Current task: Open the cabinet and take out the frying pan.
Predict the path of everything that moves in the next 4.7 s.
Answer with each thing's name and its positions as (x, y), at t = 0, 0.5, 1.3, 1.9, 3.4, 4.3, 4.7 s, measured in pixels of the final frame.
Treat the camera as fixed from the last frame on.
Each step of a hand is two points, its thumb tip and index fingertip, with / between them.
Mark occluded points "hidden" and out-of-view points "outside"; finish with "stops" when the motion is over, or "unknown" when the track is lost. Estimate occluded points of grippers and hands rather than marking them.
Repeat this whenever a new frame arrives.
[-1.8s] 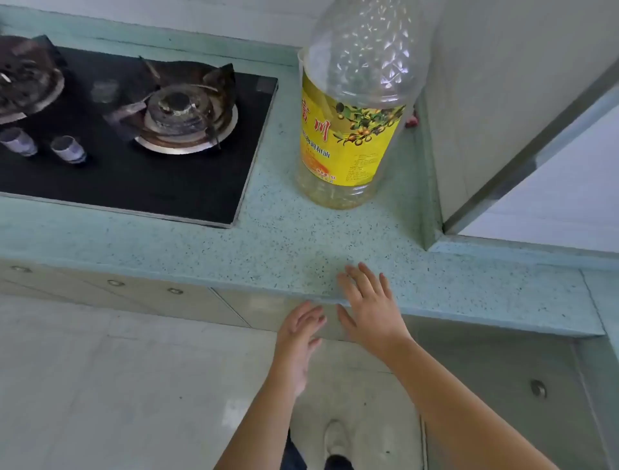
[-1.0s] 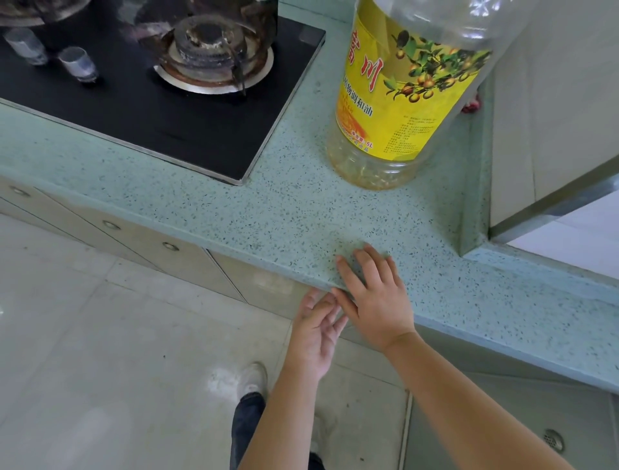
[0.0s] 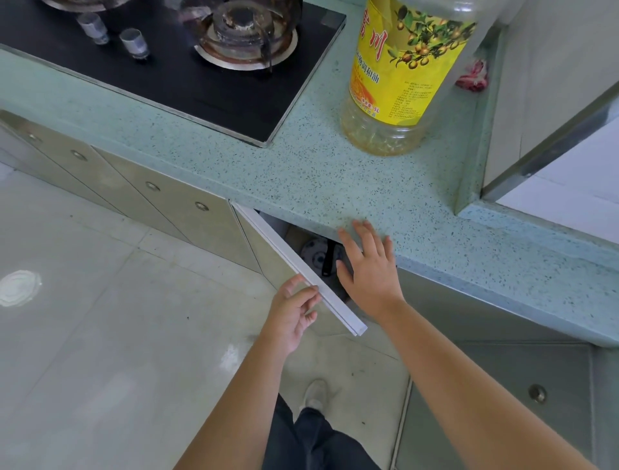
olive cabinet door with silver frame: (285, 276) (273, 285) (204, 297) (199, 282) (237, 261) stops
black frying pan: (330, 257) (330, 257) (330, 257) (330, 257) (330, 257) (313, 252) (317, 257)
left hand: (318, 290)/(309, 275) (293, 310)/(290, 289) (178, 318)/(184, 302) (156, 316)/(152, 296) (300, 272)/(298, 256) (326, 261)/(323, 251) (331, 261)/(330, 250)
right hand: (341, 263)/(342, 242) (327, 263)/(341, 223) (273, 262)/(292, 222) (218, 279)/(241, 238) (312, 264)/(320, 248) (326, 250)/(334, 244) (327, 249)/(332, 244)

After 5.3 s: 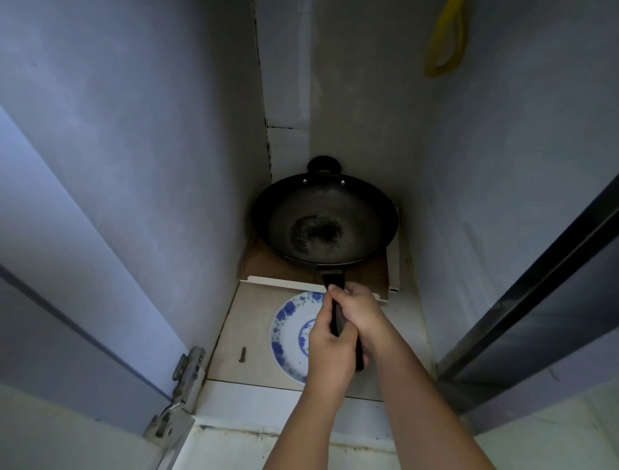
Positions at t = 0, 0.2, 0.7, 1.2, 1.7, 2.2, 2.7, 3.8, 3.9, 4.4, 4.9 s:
black frying pan: (325, 222) (327, 224) (324, 215) (301, 224) (276, 148) hidden hidden hidden hidden hidden hidden
left hand: (349, 319)/(333, 286) (345, 318)/(334, 288) (332, 312)/(329, 286) (318, 323)/(315, 290) (315, 403)/(329, 342) unknown
right hand: (329, 283)/(324, 288) (328, 284)/(323, 288) (318, 279)/(317, 285) (308, 289)/(305, 300) (303, 339)/(306, 359) unknown

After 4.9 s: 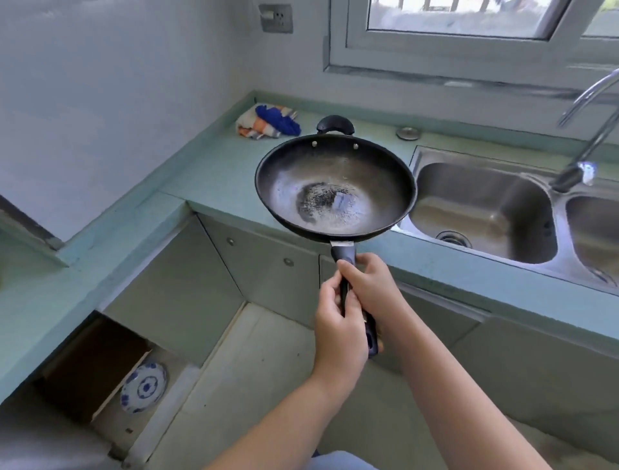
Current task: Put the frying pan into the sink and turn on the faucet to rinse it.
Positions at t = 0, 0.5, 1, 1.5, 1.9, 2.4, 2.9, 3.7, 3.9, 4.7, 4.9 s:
black frying pan: (336, 188) (447, 173) (483, 196) (482, 205) stops
left hand: (350, 287)/(352, 267) (447, 230)/(452, 219) (496, 248)/(501, 239) (491, 274)/(494, 261) (492, 278)/(491, 261) (498, 247)/(487, 226) (531, 243)/(531, 226) (573, 218)/(561, 213) (569, 226)/(555, 225) (556, 227)/(541, 225) (540, 240)/(525, 238)
right hand: (339, 258)/(341, 263) (439, 219)/(442, 223) (486, 238)/(490, 240) (482, 255)/(484, 255) (481, 256)/(483, 256) (522, 249)/(523, 247) (589, 223)/(593, 216) (586, 200)/(587, 179) (588, 199)/(586, 180) (571, 212)/(573, 191) (560, 231)/(562, 210)

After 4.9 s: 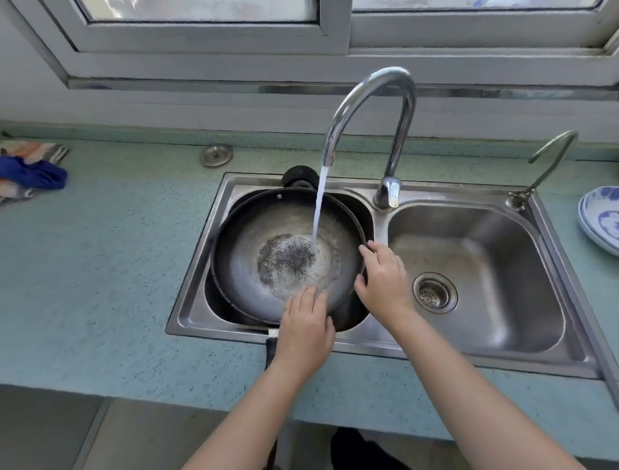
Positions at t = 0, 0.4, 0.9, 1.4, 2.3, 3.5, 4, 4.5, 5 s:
black frying pan: (288, 257) (288, 257) (285, 258) (285, 260) (286, 259) (286, 261) (291, 259) (296, 247) (296, 244)
left hand: (326, 324)/(323, 310) (298, 376)/(291, 341) (286, 413)/(267, 376) (285, 413)/(276, 390) (290, 415)/(280, 390) (283, 411)/(275, 389) (269, 425)/(273, 408) (259, 423)/(260, 407) (257, 402)/(263, 394)
right hand: (363, 287)/(363, 257) (326, 358)/(329, 327) (286, 392)/(292, 364) (264, 385)/(262, 401) (270, 380)/(264, 389) (261, 383)/(261, 394) (254, 386)/(251, 390) (257, 364)/(248, 375) (243, 364)/(237, 374)

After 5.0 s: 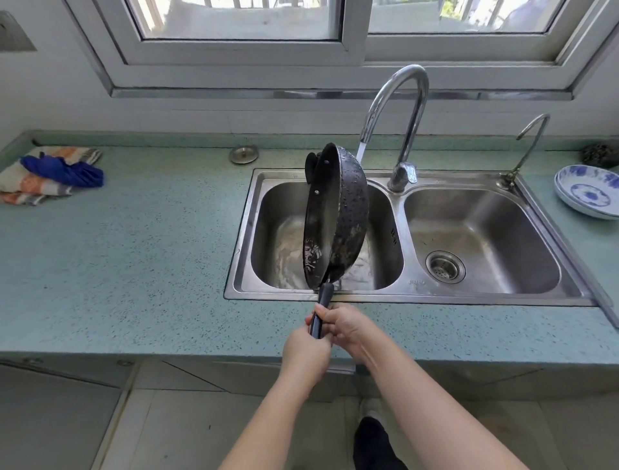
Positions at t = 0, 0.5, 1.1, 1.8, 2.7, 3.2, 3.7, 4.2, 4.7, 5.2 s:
black frying pan: (335, 216) (355, 208) (355, 216) (346, 216) (349, 203) (340, 200) (352, 200) (360, 200) (362, 200) (348, 199)
left hand: (327, 335)/(330, 330) (330, 343)/(335, 338) (345, 352)/(345, 344) (339, 356)/(341, 347) (339, 339)/(339, 329) (339, 330)/(335, 325) (339, 335)/(344, 326) (342, 331)/(351, 323) stops
right hand: (310, 306)/(308, 313) (323, 304)/(325, 306) (326, 312)/(335, 314) (316, 311)/(328, 311) (318, 293)/(329, 296) (321, 287)/(333, 286) (324, 292)/(331, 294) (333, 292)/(339, 295) (331, 294)/(337, 298) (321, 289)/(330, 293)

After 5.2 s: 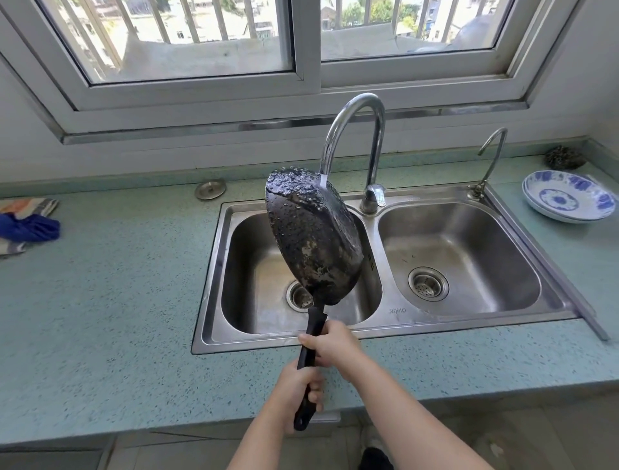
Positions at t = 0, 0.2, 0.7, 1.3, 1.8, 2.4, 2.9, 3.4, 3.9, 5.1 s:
black frying pan: (314, 234) (311, 235) (319, 233) (315, 233) (313, 235) (302, 242) (297, 256) (298, 260) (281, 254) (266, 240)
left hand: (319, 380)/(324, 369) (318, 379)/(323, 368) (312, 382)/(320, 371) (315, 381)/(322, 368) (307, 385)/(312, 372) (283, 389)/(287, 381) (309, 384)/(308, 369) (316, 380)/(316, 374) (292, 391)/(281, 363) (294, 382)/(277, 350)
right hand: (294, 334)/(305, 336) (290, 334)/(301, 333) (298, 336)/(307, 338) (292, 336)/(303, 338) (290, 341)/(301, 342) (279, 344)/(276, 350) (298, 347)/(287, 356) (294, 356)/(294, 358) (264, 369)/(275, 365) (268, 355)/(266, 350)

